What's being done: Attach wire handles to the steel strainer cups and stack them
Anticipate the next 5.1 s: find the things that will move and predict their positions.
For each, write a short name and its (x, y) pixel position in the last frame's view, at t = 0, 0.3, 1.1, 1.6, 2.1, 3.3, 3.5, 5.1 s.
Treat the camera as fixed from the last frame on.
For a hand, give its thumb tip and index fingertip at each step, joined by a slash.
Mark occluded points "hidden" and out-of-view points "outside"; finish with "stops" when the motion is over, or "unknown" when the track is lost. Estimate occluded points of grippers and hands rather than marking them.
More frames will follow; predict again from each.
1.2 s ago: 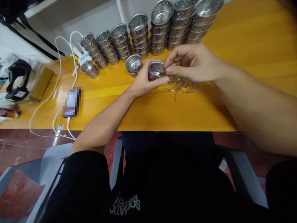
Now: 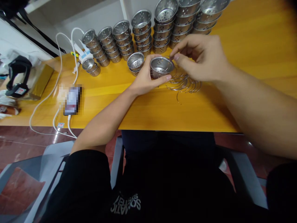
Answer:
perforated steel strainer cup: (161, 67) (160, 66) (160, 66) (158, 61) (132, 52) (134, 56) stops
left hand: (167, 75)/(162, 51) (164, 75)/(160, 52) (163, 77)/(161, 51) (160, 73)/(156, 42) (138, 58)/(128, 44) (139, 67)/(133, 50) (142, 67)/(132, 48) unknown
right hand: (165, 61)/(169, 60) (169, 67)/(167, 66) (168, 74)/(157, 73) (174, 59)/(167, 48) (174, 53)/(171, 49) (170, 57)/(169, 57) (170, 57)/(169, 57) (169, 64)/(169, 63)

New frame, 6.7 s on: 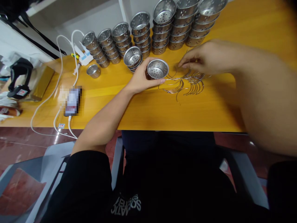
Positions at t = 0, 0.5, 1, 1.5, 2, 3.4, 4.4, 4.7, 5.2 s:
curved wire handle: (177, 69) (182, 52) (170, 62) (173, 60) (178, 55) (168, 57) (167, 65) (165, 65) (164, 66)
left hand: (157, 84)/(158, 61) (160, 85)/(160, 62) (165, 88)/(164, 64) (165, 86)/(163, 60) (166, 78)/(161, 51) (169, 77)/(161, 51) (165, 79)/(163, 59) (167, 79)/(163, 56) (170, 75)/(166, 55)
right hand: (184, 70)/(176, 68) (183, 53)/(180, 48) (165, 65)/(168, 62) (173, 61)/(176, 58) (170, 54)/(178, 52) (163, 61)/(162, 60) (166, 76)/(168, 68) (162, 75)/(168, 68) (158, 76)/(169, 69)

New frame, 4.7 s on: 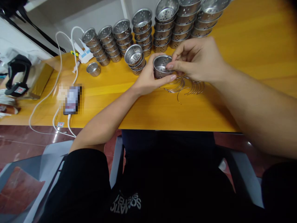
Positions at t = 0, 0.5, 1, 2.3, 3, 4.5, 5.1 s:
perforated steel strainer cup: (163, 66) (162, 66) (161, 64) (130, 46) (133, 48) (135, 51) (135, 51)
left hand: (169, 78)/(166, 54) (172, 74)/(168, 53) (169, 70)/(165, 47) (135, 52)/(124, 29) (142, 62)/(133, 34) (141, 67)/(135, 37) (138, 67)/(132, 51)
right hand: (165, 74)/(171, 67) (161, 74)/(172, 67) (164, 67)/(168, 63) (173, 55)/(172, 45) (176, 56)/(169, 51) (151, 77)/(142, 40) (136, 66)/(138, 60)

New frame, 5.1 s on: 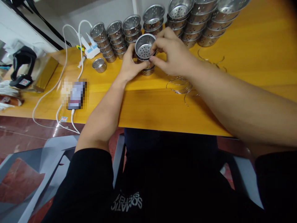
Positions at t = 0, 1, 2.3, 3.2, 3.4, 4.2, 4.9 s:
perforated steel strainer cup: (99, 65) (99, 65) (92, 49) (175, 69) (173, 68) (175, 70) (169, 68)
short stack of steel strainer cups: (148, 70) (148, 70) (148, 70) (148, 70) (148, 70) (148, 70) (146, 63)
curved wire handle: hidden hidden hidden (193, 71) (191, 67) (190, 59) (192, 49)
left hand: (147, 64)/(142, 47) (149, 65)/(144, 50) (147, 27)/(129, 10) (188, 78)/(178, 59) (186, 76)/(178, 56) (189, 80)/(180, 63) (178, 79)/(171, 59)
right hand: (147, 63)/(149, 57) (145, 62)/(147, 57) (188, 63)/(190, 63) (193, 72)/(194, 71) (191, 67)/(193, 67) (187, 56)/(187, 58) (188, 50)/(190, 51)

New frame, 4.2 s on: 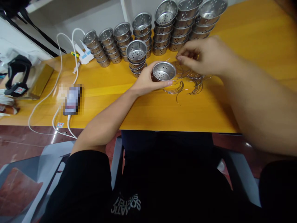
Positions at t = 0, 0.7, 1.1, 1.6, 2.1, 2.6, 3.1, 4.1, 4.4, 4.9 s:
perforated steel strainer cup: (137, 52) (134, 52) (121, 51) (116, 53) stops
perforated steel strainer cup: (164, 72) (159, 71) (146, 66) (149, 65) (154, 65) (157, 66) (158, 67) stops
short stack of steel strainer cups: (137, 68) (135, 68) (125, 66) stops
curved wire handle: (176, 63) (177, 53) (177, 53) (178, 58) (170, 55) (168, 56) (167, 59) (166, 59) (167, 59) (169, 56)
left hand: (176, 82)/(168, 66) (168, 81)/(160, 63) (153, 72)/(147, 62) (159, 72)/(149, 57) (160, 78)/(155, 55) (161, 75)/(156, 54) (169, 76)/(162, 55) (168, 75)/(161, 55) (169, 76)/(162, 55) (165, 75)/(164, 55)
right hand: (173, 60)/(174, 62) (173, 54)/(176, 54) (174, 55)/(177, 55) (172, 59)/(178, 54) (162, 59)/(170, 57) (162, 60)/(167, 59) (159, 65)/(166, 63) (162, 65)/(168, 64) (160, 64)/(167, 63) (161, 59)/(170, 59)

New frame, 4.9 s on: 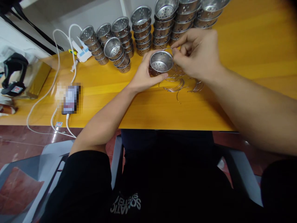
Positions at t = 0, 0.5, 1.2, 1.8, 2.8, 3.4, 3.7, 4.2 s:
perforated steel strainer cup: (161, 63) (159, 62) (158, 63) (159, 63) (156, 62) (159, 64) (162, 71) (160, 68)
curved wire handle: (170, 51) (167, 53) (167, 53) (167, 54) (167, 59) (167, 61) (166, 68) (162, 70)
left hand: (166, 72)/(164, 50) (165, 71)/(160, 48) (167, 72)/(159, 53) (163, 70)/(161, 50) (164, 65)/(162, 56) (163, 68)/(165, 60) (165, 87)/(167, 64) (168, 79)/(163, 62)
right hand: (161, 54)/(171, 54) (162, 60)/(168, 58) (160, 62)/(167, 59) (164, 62)/(169, 58) (162, 60)/(165, 61) (168, 71)/(167, 67) (167, 74)/(167, 71) (165, 77)/(165, 74)

